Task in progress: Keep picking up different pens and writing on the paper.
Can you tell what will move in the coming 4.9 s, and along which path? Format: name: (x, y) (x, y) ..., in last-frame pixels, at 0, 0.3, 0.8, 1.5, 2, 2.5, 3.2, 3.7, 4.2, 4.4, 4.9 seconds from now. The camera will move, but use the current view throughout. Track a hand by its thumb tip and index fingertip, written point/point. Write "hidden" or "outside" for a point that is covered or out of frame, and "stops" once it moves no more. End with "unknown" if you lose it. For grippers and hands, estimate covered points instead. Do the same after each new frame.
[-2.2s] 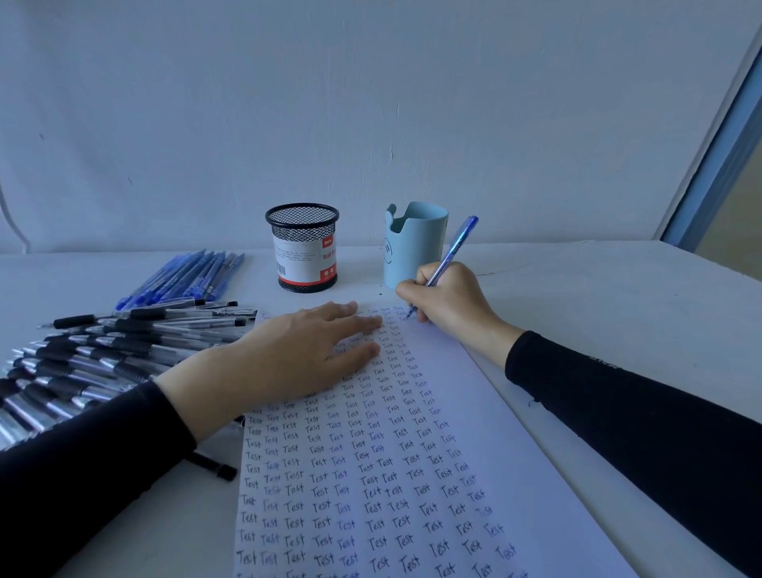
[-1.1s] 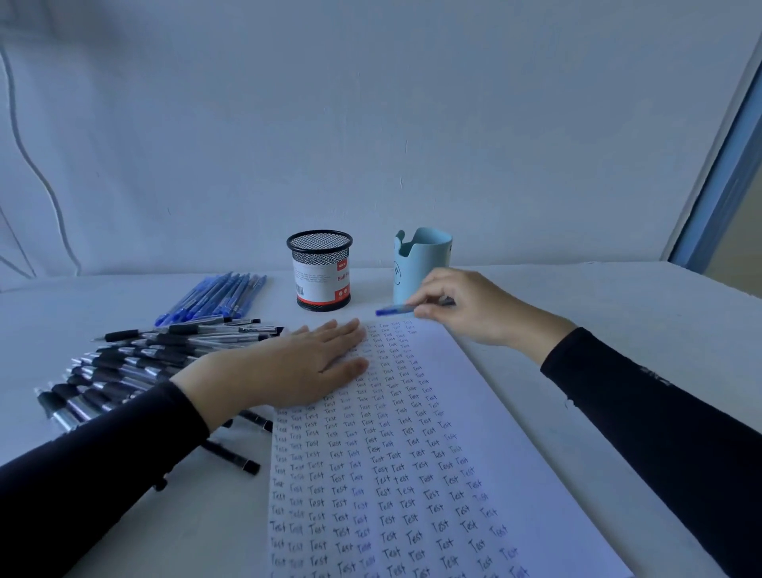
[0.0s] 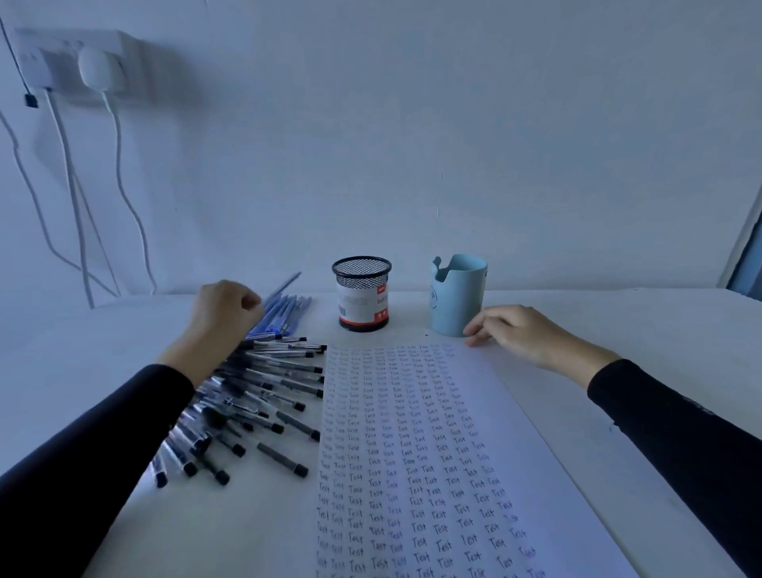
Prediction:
clear pen with black grip: hidden hidden hidden hidden (384, 365) (522, 311) (495, 290) (502, 295) (485, 315) (488, 318) (480, 313)
sheet of paper with handwriting: (435, 459) (435, 459) (435, 459) (435, 459) (435, 459) (435, 459) (472, 464) (466, 452) stops
left hand: (255, 307)/(251, 320) (259, 318)/(254, 328) (280, 332)/(280, 332) (413, 377)/(423, 374) (352, 322)/(362, 316) (415, 395)/(425, 363) (413, 400)/(415, 371) (430, 385)/(430, 352) stops
right hand: (485, 323)/(467, 337) (457, 346)/(465, 356) (457, 364)/(458, 354) (463, 355)/(459, 355) (410, 374)/(413, 367) (514, 246)/(485, 266) (515, 257)/(466, 284) (461, 303)/(449, 307) (439, 315)/(463, 334) (440, 309)/(445, 339) (437, 326)/(460, 345)

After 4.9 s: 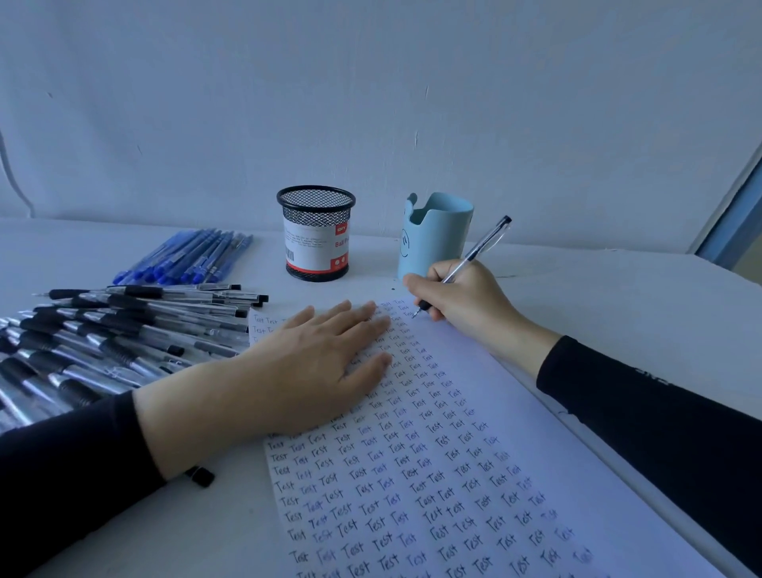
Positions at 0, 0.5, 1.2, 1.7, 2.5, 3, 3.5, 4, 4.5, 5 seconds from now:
clear pen with black grip: (462, 266) (461, 267) (464, 267) (465, 265) (476, 242) (475, 250) (545, 220) (491, 281) (496, 287) (488, 280)
right hand: (407, 279)/(435, 304) (408, 284)/(430, 307) (417, 286)/(433, 307) (421, 287)/(438, 305) (472, 206)/(444, 223) (474, 215)/(453, 207) (556, 204)/(571, 202) (494, 283)/(498, 286) (506, 287)/(515, 291) (497, 284)/(503, 289)

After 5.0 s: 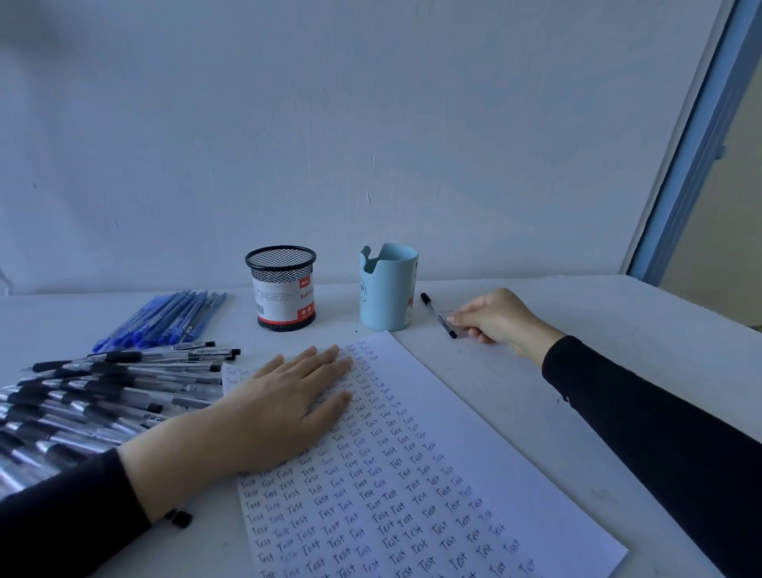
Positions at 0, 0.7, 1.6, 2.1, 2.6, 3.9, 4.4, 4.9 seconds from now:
clear pen with black grip: hidden hidden (309, 390) (410, 303) (452, 311) (401, 311) stops
left hand: (352, 393)/(359, 351) (286, 327)/(298, 309) (320, 373)/(326, 350) (299, 357)/(305, 349) (347, 412)/(363, 371) (347, 410)/(361, 363) stops
right hand: (448, 318)/(454, 322) (397, 323)/(397, 328) (348, 357)/(346, 360) (421, 263)/(412, 266) (437, 235)/(412, 268) (370, 325)/(390, 344) (374, 329)/(398, 344) (376, 329)/(399, 342)

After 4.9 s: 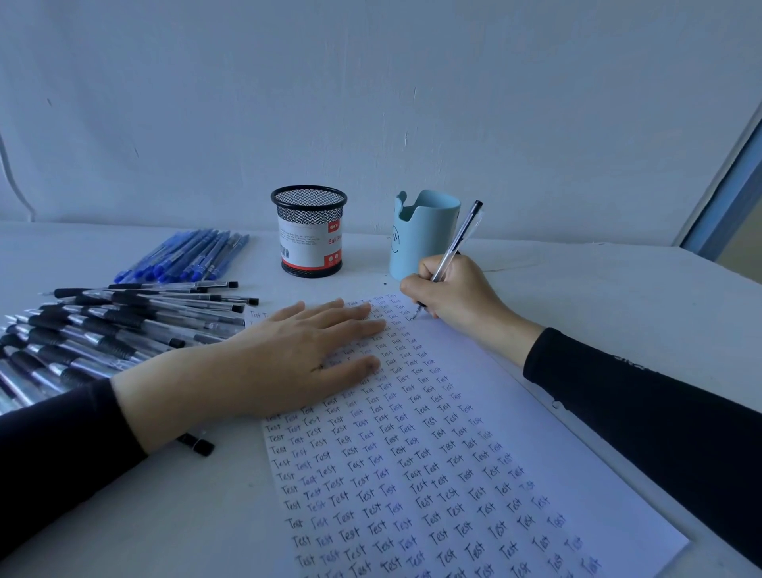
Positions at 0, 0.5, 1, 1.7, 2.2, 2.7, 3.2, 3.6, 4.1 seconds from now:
clear pen with black grip: (449, 259) (450, 259) (484, 232) (543, 191) (544, 256) (509, 266) (494, 258) stops
clear pen with black grip: hidden hidden hidden hidden hidden hidden hidden (188, 285) (307, 290)
left hand: (379, 360)/(393, 316) (378, 361)/(392, 316) (379, 360)/(393, 317) (381, 363)/(396, 319) (382, 361)/(399, 319) (380, 362)/(398, 319) (380, 319)/(383, 303) (228, 273)/(231, 271) (344, 295)/(344, 287)
right hand: (408, 281)/(434, 297) (408, 283)/(432, 297) (464, 204)/(448, 222) (491, 190)/(469, 186) (514, 272)/(541, 282) (493, 267)/(511, 293) (484, 239)/(488, 261) (423, 289)/(423, 298) (418, 298)/(424, 307)

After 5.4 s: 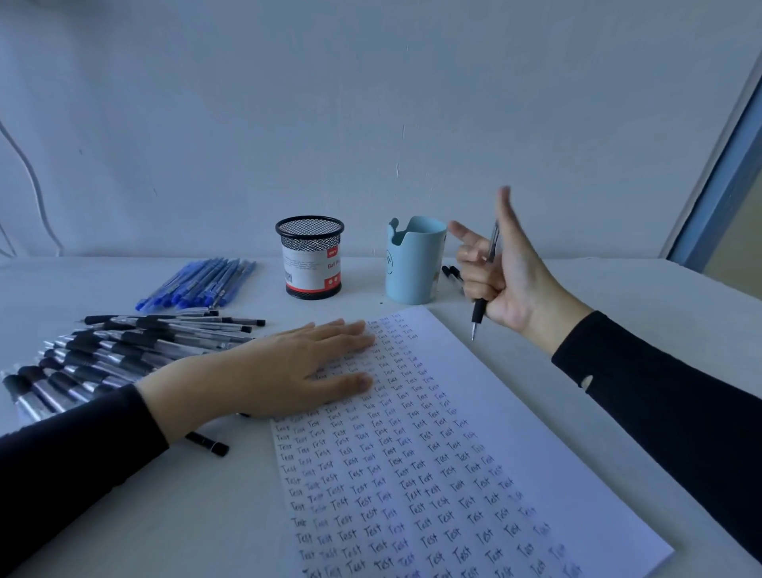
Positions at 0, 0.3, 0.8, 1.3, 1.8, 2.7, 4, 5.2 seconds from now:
clear pen with black grip: (486, 277) (459, 275) (458, 292) (451, 288) (449, 290) (453, 287) (463, 254) (484, 290)
right hand: (487, 196)/(450, 229) (452, 253)/(409, 277) (418, 274)/(414, 304) (411, 307)/(436, 321) (409, 313)/(434, 325) (416, 308)/(442, 320) (471, 221)/(446, 222) (484, 284)/(512, 309)

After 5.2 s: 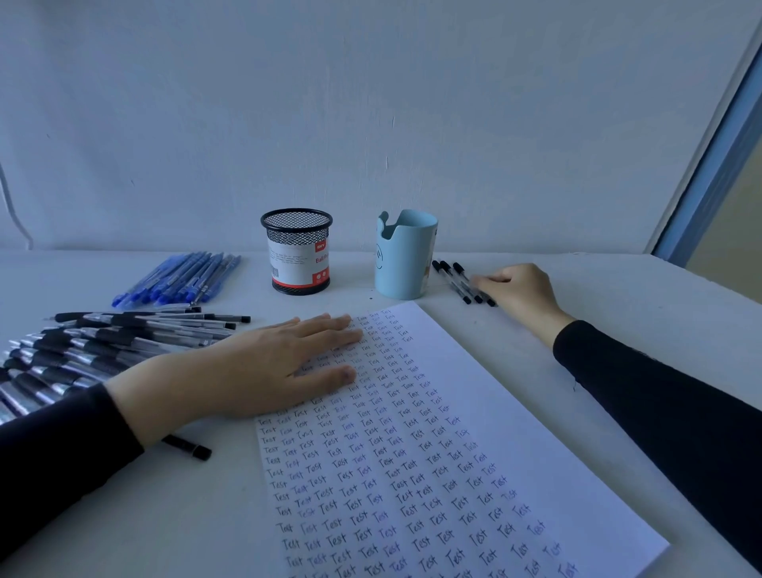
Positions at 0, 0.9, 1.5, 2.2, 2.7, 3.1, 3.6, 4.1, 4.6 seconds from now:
clear pen with black grip: hidden (183, 317) (188, 316) (319, 328) (451, 261) (490, 272) (453, 283) (462, 290) (443, 291)
left hand: (355, 374)/(373, 329) (346, 367)/(364, 324) (238, 313)/(246, 314) (315, 320)/(329, 300) (360, 361)/(363, 351) (380, 385)/(376, 336) (376, 383)/(381, 332) stops
right hand: (474, 279)/(503, 303) (397, 341)/(383, 318) (398, 351)/(381, 319) (368, 337)/(362, 321) (464, 209)/(456, 216) (490, 209)/(466, 224) (453, 260)/(415, 271) (390, 305)/(416, 317) (398, 317)/(418, 330)

